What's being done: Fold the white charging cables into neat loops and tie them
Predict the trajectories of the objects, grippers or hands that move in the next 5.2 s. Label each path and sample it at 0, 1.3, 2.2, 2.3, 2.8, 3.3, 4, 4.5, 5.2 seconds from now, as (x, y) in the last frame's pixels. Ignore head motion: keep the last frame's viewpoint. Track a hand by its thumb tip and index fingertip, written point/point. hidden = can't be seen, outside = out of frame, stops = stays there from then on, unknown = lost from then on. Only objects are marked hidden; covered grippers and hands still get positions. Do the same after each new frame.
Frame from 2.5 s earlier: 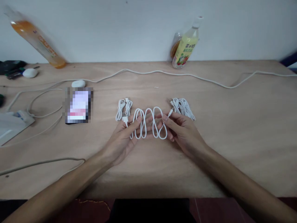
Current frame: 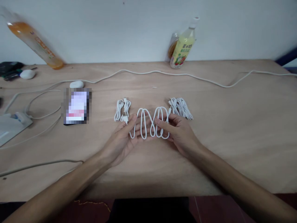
white USB charging cable: (149, 123) (149, 126) (150, 129) (150, 131) (153, 135) (154, 129) (151, 129) (150, 128) (151, 126)
left hand: (140, 116)/(148, 116) (146, 120)/(146, 107) (150, 123)/(156, 108) (151, 125)/(154, 106) (157, 133)/(160, 110) (149, 120)/(156, 134) (145, 117)/(154, 108) (151, 123)/(158, 113) (148, 120)/(156, 117)
right hand: (152, 119)/(153, 121) (147, 129)/(148, 124) (147, 131)/(150, 131) (146, 133)/(149, 132) (147, 141)/(149, 135) (149, 133)/(150, 130) (148, 132)/(149, 131) (147, 129)/(148, 128) (151, 122)/(150, 124)

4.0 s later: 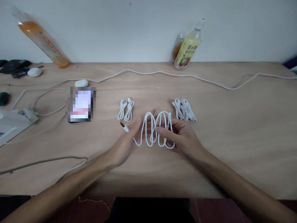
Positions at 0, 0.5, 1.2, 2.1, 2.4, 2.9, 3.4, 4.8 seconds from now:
white USB charging cable: (155, 129) (155, 128) (155, 126) (154, 124) (153, 122) (151, 121) (151, 122) (153, 124)
left hand: (150, 116)/(158, 107) (156, 123)/(162, 113) (153, 120)/(160, 117) (156, 123)/(155, 107) (155, 123)/(155, 108) (148, 119)/(150, 105) (146, 118)/(148, 104) (152, 124)/(157, 113)
right hand: (152, 131)/(153, 130) (151, 128)/(152, 127) (155, 121)/(154, 124) (159, 116)/(152, 119) (162, 114)/(155, 118) (165, 112)/(162, 121) (160, 117)/(157, 111) (161, 114)/(161, 119)

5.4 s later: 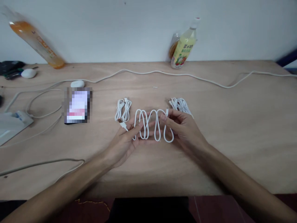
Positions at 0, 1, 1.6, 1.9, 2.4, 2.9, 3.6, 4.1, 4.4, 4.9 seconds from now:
left hand: (150, 124)/(152, 112) (155, 126)/(157, 114) (149, 118)/(154, 113) (139, 113)/(154, 111) (143, 118)/(149, 113) (149, 118)/(156, 111) (153, 125)/(159, 117) (152, 122)/(156, 115) (151, 121)/(155, 114) (140, 115)/(149, 110)
right hand: (158, 116)/(157, 117) (153, 122)/(154, 121) (154, 121)/(154, 121) (154, 121)/(154, 120) (154, 120)/(154, 120) (155, 119)/(155, 122) (157, 118)/(156, 122) (157, 116)/(158, 121) (158, 115)/(158, 119) (162, 110)/(162, 117)

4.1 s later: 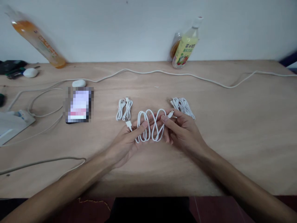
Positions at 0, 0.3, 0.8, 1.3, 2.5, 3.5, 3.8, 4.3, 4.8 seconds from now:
left hand: (154, 121)/(158, 114) (152, 120)/(156, 113) (141, 115)/(150, 109) (137, 112)/(146, 109) (152, 123)/(152, 116) (152, 120)/(153, 117) (155, 122)/(155, 116) (149, 118)/(153, 117) (156, 121)/(156, 125)
right hand: (159, 115)/(160, 120) (160, 115)/(159, 119) (163, 110)/(164, 116) (165, 108)/(166, 114) (163, 110)/(164, 117) (160, 113)/(159, 120) (160, 114)/(160, 126) (157, 115)/(160, 126) (149, 125)/(150, 123)

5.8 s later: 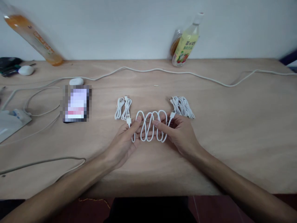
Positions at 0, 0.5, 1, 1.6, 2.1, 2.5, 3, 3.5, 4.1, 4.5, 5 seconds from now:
left hand: (148, 116)/(153, 118) (150, 117)/(158, 115) (156, 124)/(161, 118) (152, 121)/(155, 114) (149, 119)/(153, 115) (146, 117)/(153, 114) (147, 117)/(155, 115) (151, 119)/(156, 116) (146, 117)/(154, 114) (147, 116)/(154, 113) (150, 117)/(152, 113)
right hand: (149, 124)/(157, 123) (150, 123)/(163, 126) (150, 122)/(164, 128) (157, 115)/(160, 124) (158, 113)/(160, 124) (156, 115)/(162, 128) (156, 115)/(153, 118) (155, 116)/(153, 119) (156, 115)/(155, 122) (155, 118)/(153, 117) (152, 124)/(152, 120)

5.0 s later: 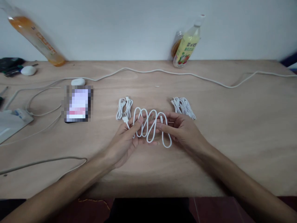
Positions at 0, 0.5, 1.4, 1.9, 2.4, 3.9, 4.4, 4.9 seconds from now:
left hand: (151, 118)/(154, 114) (141, 115)/(149, 110) (146, 116)/(153, 112) (146, 117)/(154, 113) (146, 117)/(156, 114) (133, 108)/(151, 109) (132, 105)/(152, 108) (158, 130)/(159, 117)
right hand: (153, 124)/(153, 120) (161, 114)/(159, 120) (162, 115)/(165, 118) (161, 115)/(162, 118) (161, 114)/(158, 118) (160, 115)/(157, 116) stops

